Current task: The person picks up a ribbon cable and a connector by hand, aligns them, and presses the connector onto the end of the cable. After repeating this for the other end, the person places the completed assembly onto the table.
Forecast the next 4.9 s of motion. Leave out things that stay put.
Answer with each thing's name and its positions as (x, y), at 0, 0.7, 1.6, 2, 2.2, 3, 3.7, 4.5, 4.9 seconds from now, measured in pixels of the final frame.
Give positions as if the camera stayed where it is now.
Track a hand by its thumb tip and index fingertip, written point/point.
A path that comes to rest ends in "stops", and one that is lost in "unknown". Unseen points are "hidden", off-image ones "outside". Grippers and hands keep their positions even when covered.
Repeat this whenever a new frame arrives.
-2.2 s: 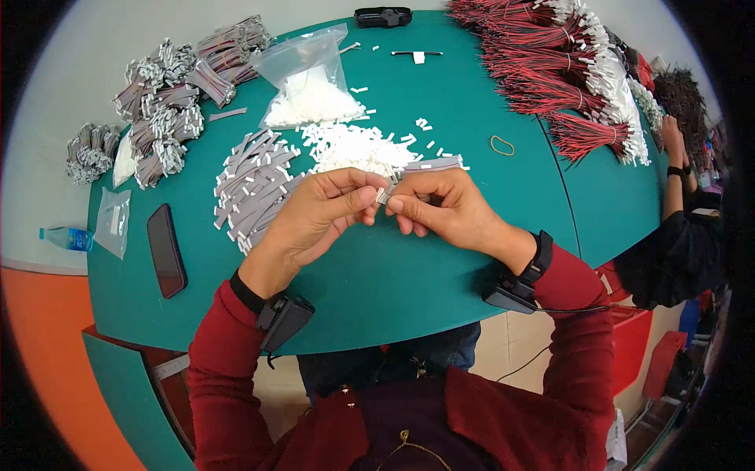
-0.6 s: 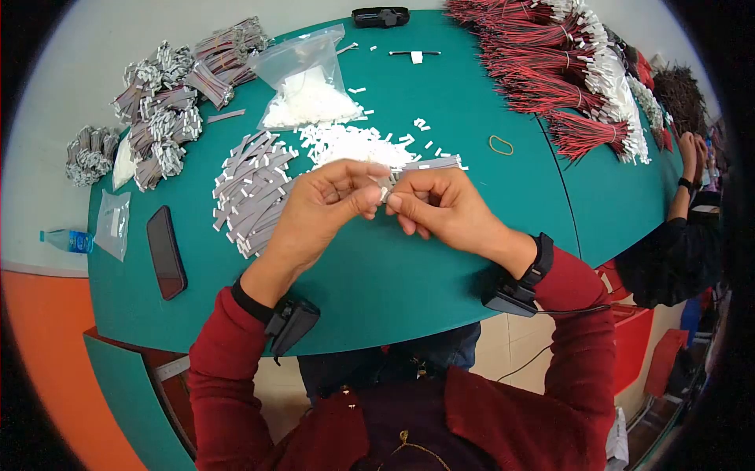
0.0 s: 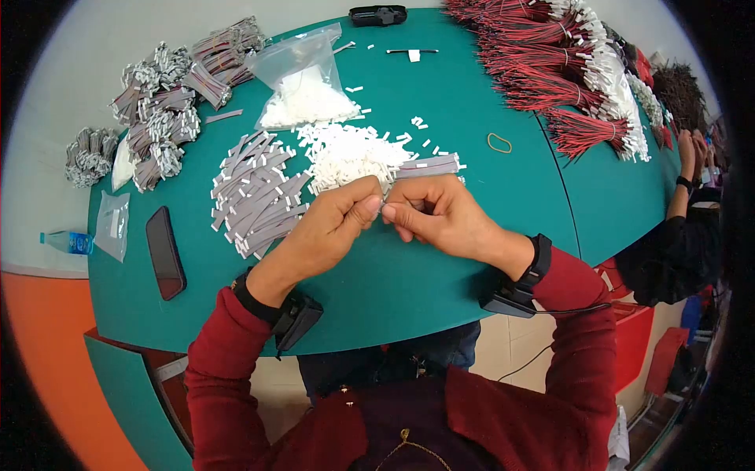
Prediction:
grey ribbon cable: (385, 201) (386, 199) (358, 173) (257, 200) hidden hidden hidden hidden hidden
grey ribbon cable: hidden hidden hidden hidden hidden (426, 175) (416, 196) (386, 224) (399, 222)
left hand: (380, 201)/(369, 221) (384, 199)/(372, 217) (313, 154)/(304, 183) (225, 200)/(224, 222) (228, 228)/(216, 246) (336, 213)/(319, 221) (396, 194)/(390, 185) (377, 201)/(377, 200) (380, 202)/(383, 199)
right hand: (388, 212)/(399, 229) (388, 210)/(393, 228) (402, 178)/(397, 194) (432, 144)/(432, 151) (442, 151)/(442, 147) (439, 173)/(439, 165) (416, 189)/(420, 195) (389, 216)/(391, 222) (389, 207)/(388, 220)

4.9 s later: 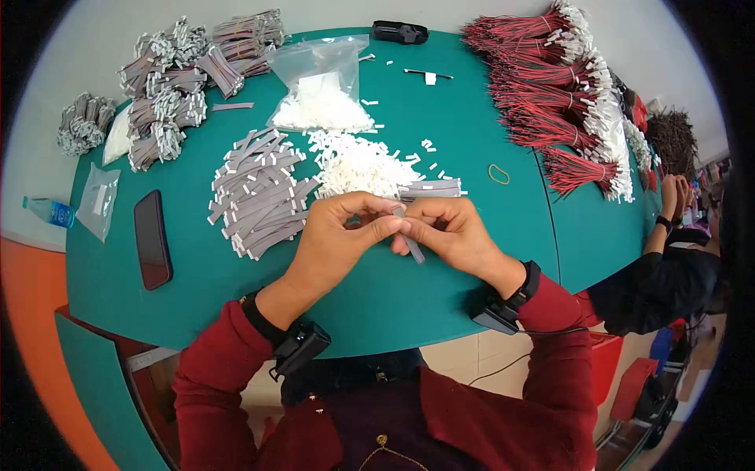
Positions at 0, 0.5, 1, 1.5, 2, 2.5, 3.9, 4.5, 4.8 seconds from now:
grey ribbon cable: (410, 240) (435, 242) (446, 224) (438, 222) (429, 218) (420, 228) (402, 223) stops
small white connector: hidden hidden hidden (389, 209) (392, 202) (386, 206) (395, 222) stops
left hand: (396, 220)/(398, 217) (403, 204)/(405, 207) (365, 214)/(365, 207) (386, 209)/(386, 205) (383, 198)/(395, 192) (383, 205)/(394, 201) (389, 216)/(397, 215) stops
right hand: (404, 225)/(400, 237) (415, 210)/(409, 225) (430, 196)/(424, 209) (428, 202)/(423, 218) (420, 202)/(414, 216) (412, 217)/(409, 229) (405, 226)/(401, 239) (405, 225)/(406, 244) (405, 227)/(410, 245)

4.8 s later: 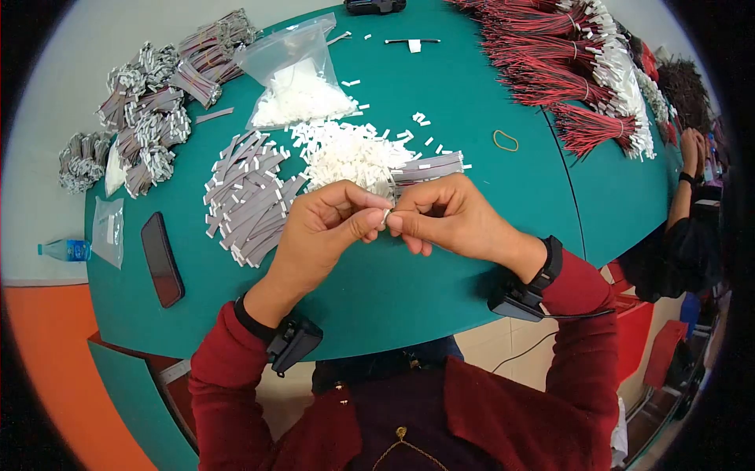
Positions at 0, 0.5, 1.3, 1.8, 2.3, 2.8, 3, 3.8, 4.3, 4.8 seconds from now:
grey ribbon cable: (393, 215) (393, 215) (392, 214) (391, 212) (391, 211) (385, 225) (386, 225) (380, 225) (407, 183) (410, 221)
left hand: (379, 214)/(386, 207) (379, 215)/(386, 207) (379, 213)/(384, 205) (380, 213)/(382, 205) (364, 195)/(371, 217) (378, 213)/(370, 238) (381, 216)/(373, 240) (374, 209)/(357, 230) (382, 215)/(379, 227) (380, 203)/(382, 193)
right hand: (393, 221)/(402, 240) (393, 220)/(401, 239) (392, 219)/(403, 237) (392, 218)/(399, 236) (393, 217)/(398, 233) (392, 232)/(397, 249) (391, 232)/(399, 252) (390, 240)/(398, 257) (431, 152)/(423, 161) (393, 204)/(394, 224)

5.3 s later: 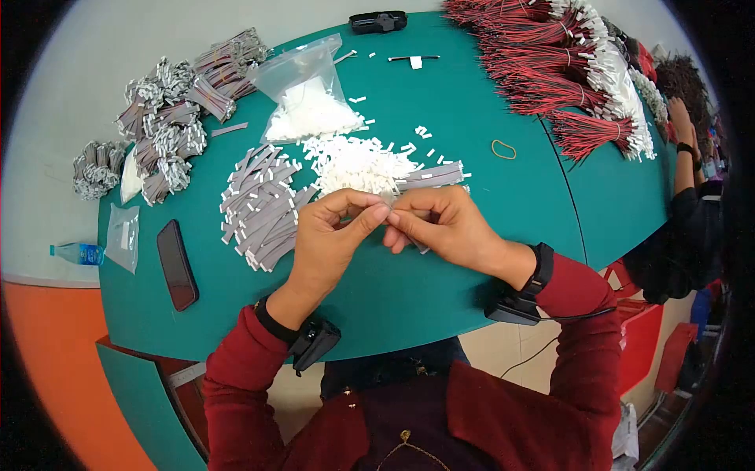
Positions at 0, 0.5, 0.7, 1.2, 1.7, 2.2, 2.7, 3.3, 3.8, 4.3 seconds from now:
grey ribbon cable: (408, 230) (391, 208) (404, 202) (405, 201) (396, 202) (393, 208) (389, 216) stops
left hand: (381, 210)/(384, 207) (376, 203)/(379, 202) (349, 192)/(345, 185) (351, 205)/(347, 196) (383, 218)/(384, 214) (374, 212)/(378, 207) stops
right hand: (395, 217)/(392, 233) (395, 212)/(393, 228) (404, 195)/(401, 213) (404, 197)/(402, 212) (404, 204)/(400, 218) (403, 209)/(398, 222) (397, 221)/(405, 236) stops

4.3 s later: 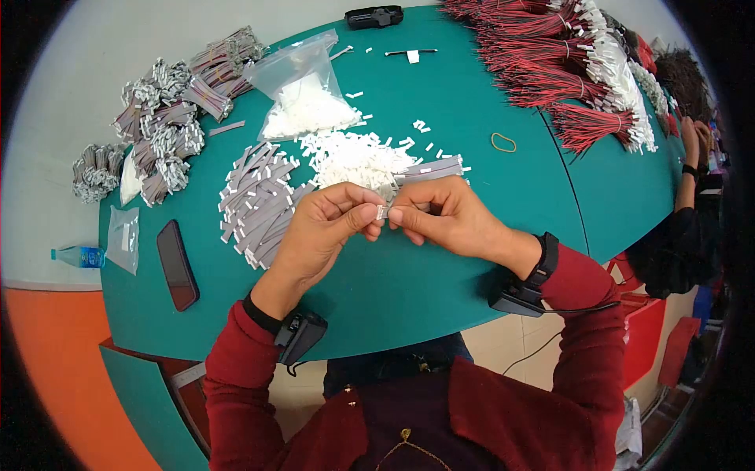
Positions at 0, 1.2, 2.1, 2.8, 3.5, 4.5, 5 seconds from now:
left hand: (372, 208)/(382, 203) (376, 205)/(383, 203) (381, 209)/(376, 234) (382, 208)/(374, 233) (383, 211)/(375, 235) (381, 213)/(374, 229) (370, 202)/(368, 225)
right hand: (394, 214)/(405, 235) (394, 213)/(403, 234) (396, 225)/(405, 242) (391, 223)/(403, 242) (390, 228)/(403, 245) (393, 229)/(397, 248) (391, 213)/(395, 225)

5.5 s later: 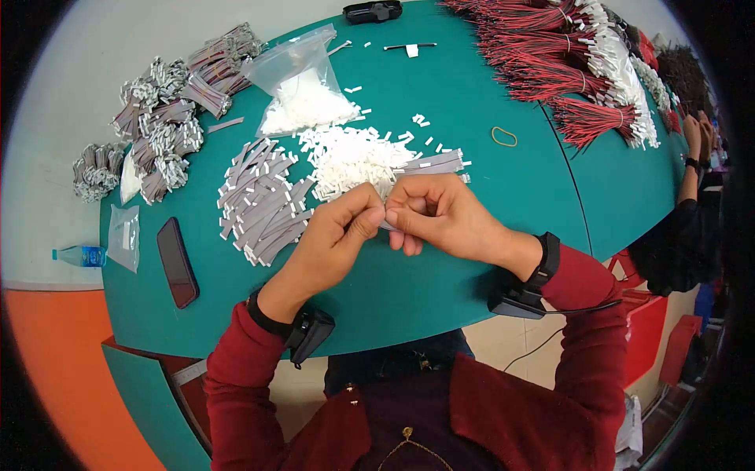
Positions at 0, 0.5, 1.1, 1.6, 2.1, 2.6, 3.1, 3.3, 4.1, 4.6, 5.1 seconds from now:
grey ribbon cable: (388, 224) (387, 211) (376, 208) (254, 206) hidden hidden hidden hidden hidden hidden hidden
grey ribbon cable: hidden hidden hidden hidden hidden hidden (412, 165) (411, 188) (403, 211) (406, 219) (408, 221)
left hand: (382, 210)/(373, 229) (369, 195)/(366, 216) (353, 193)/(348, 212) (226, 205)/(225, 228) (299, 199)/(284, 207) (373, 193)/(366, 197) (376, 200)/(373, 190) (380, 199)/(377, 184) stops
right hand: (391, 214)/(394, 224) (390, 201)/(391, 212) (398, 210)/(404, 220) (444, 175)/(444, 170) (436, 184)/(436, 173) (432, 187)/(432, 173) (431, 163)/(435, 158) (412, 184)/(417, 184) (392, 194)/(391, 204) (391, 204)/(395, 212) (391, 201)/(394, 209)

